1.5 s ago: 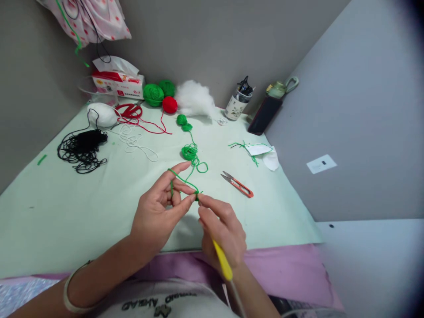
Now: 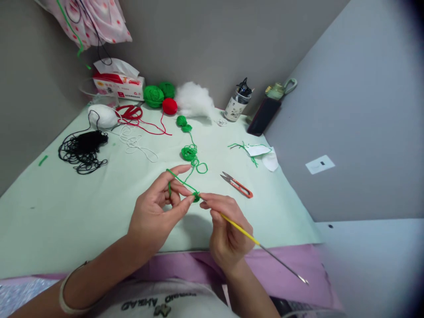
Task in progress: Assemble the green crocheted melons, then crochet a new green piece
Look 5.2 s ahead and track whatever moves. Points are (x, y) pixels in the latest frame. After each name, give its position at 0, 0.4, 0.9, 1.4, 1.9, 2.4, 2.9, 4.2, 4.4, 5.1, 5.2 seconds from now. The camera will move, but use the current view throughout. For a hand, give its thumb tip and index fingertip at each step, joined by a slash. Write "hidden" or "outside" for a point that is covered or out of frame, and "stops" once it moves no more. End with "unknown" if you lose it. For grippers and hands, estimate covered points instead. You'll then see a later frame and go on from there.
yellow-handled crochet hook: (244, 231) (245, 230) (252, 218) (251, 205) (228, 254) (254, 221) (243, 206) (243, 209) (227, 234) (241, 203) (245, 200)
small green crochet piece in progress: (196, 197) (199, 196) (199, 196) (197, 194) (196, 193) (198, 200) (201, 203) (203, 199) (201, 202) (205, 199) (204, 198)
left hand: (194, 194)/(188, 167) (200, 193)/(193, 167) (202, 191)/(199, 168) (198, 191)/(195, 170) (195, 195)/(193, 178) (204, 198)/(197, 171) (206, 198)/(203, 174) (208, 201)/(200, 168) (207, 193)/(204, 175) (208, 196)/(208, 178) (208, 200)/(206, 177)
right hand: (213, 211)/(205, 207) (214, 209)/(207, 202) (222, 202)/(214, 199) (225, 197)/(215, 196) (202, 215)/(195, 203) (224, 208)/(217, 203) (221, 200)/(212, 199) (216, 200)/(208, 196) (210, 206)/(202, 197) (220, 194)/(213, 193) (220, 193)/(214, 191)

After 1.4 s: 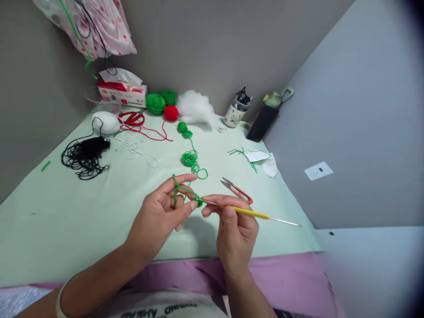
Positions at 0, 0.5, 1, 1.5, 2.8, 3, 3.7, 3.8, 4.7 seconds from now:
yellow-handled crochet hook: (252, 213) (230, 262) (255, 229) (244, 213) (244, 216) (228, 242) (242, 210) (246, 207) (241, 201)
small green crochet piece in progress: (199, 201) (198, 200) (200, 207) (202, 210) (204, 206) (203, 209) (206, 206) (205, 205) (204, 201)
left hand: (200, 198)/(196, 177) (197, 202)/(195, 185) (206, 205)/(199, 178) (207, 205)/(204, 181) (209, 208)/(201, 174) (209, 200)/(205, 182) (210, 203)/(209, 185) (210, 207)/(208, 185) (211, 204)/(204, 176)
right hand: (226, 204)/(217, 203) (203, 222)/(197, 211) (225, 215)/(218, 210) (222, 207)/(214, 206) (217, 208)/(210, 203) (211, 213)/(203, 205) (221, 201)/(214, 200) (221, 200)/(215, 198) (222, 195)/(215, 196)

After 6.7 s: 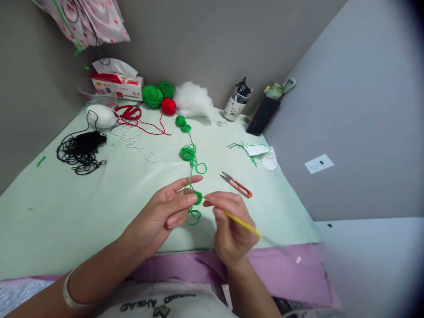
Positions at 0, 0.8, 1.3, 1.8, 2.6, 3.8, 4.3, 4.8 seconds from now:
yellow-handled crochet hook: (243, 223) (244, 198) (238, 193) (239, 192) (209, 245) (242, 200) (240, 193) (249, 222)
right hand: (216, 208)/(207, 202) (222, 194)/(214, 194) (223, 189)/(217, 191) (224, 191)/(215, 193) (200, 210)/(190, 203) (219, 194)/(212, 192) (225, 189)/(216, 190) (221, 207)/(209, 202)

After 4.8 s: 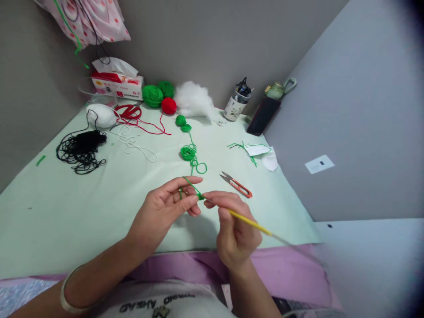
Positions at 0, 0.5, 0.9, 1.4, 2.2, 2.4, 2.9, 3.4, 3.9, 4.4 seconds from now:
yellow-handled crochet hook: (250, 223) (250, 200) (229, 232) (233, 191) (211, 145) (207, 146) (199, 178) (178, 187) (180, 190) (180, 196)
small green crochet piece in progress: (200, 196) (199, 200) (199, 202) (201, 195) (187, 152) (186, 154) (187, 163) (187, 166) (186, 169) (185, 169)
left hand: (201, 195)/(203, 180) (202, 195)/(206, 180) (202, 192)/(207, 182) (203, 197)/(204, 182) (189, 146)/(185, 150) (187, 148)/(183, 152) (190, 153)/(185, 159) (190, 164)/(186, 163) (189, 169)/(184, 166) (187, 175)/(183, 170)
right hand: (222, 207)/(210, 202) (229, 195)/(220, 195) (209, 207)/(203, 197) (213, 188)/(204, 187) (190, 164)/(187, 172) (186, 161)/(186, 165) (189, 162)/(191, 165) (193, 160)/(192, 165) (186, 159)/(189, 165) (189, 160)/(192, 164)

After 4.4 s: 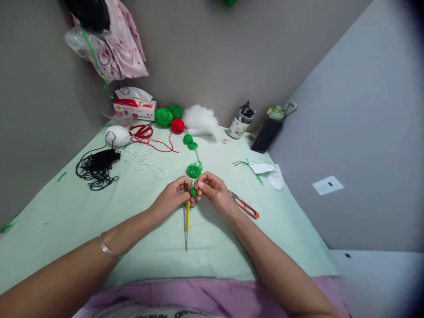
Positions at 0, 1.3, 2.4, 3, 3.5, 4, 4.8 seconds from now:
left hand: (195, 196)/(191, 191) (200, 188)/(196, 188) (195, 189)/(188, 187) (196, 190)/(195, 191) (194, 184)/(193, 189) (195, 189)/(190, 190) (192, 191)/(192, 192)
right hand: (197, 183)/(199, 185) (198, 182)/(202, 185) (199, 181)/(200, 185) (200, 181)/(199, 185) (194, 190)/(189, 191) (194, 190)/(190, 192) (192, 187)/(194, 191)

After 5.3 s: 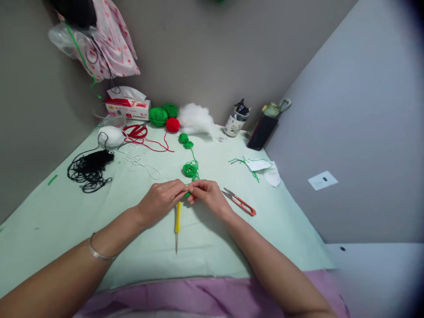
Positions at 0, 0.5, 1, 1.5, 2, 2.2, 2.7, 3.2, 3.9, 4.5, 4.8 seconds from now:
yellow-handled crochet hook: (178, 220) (180, 219) (181, 218) (182, 216) (183, 213) (182, 213) stops

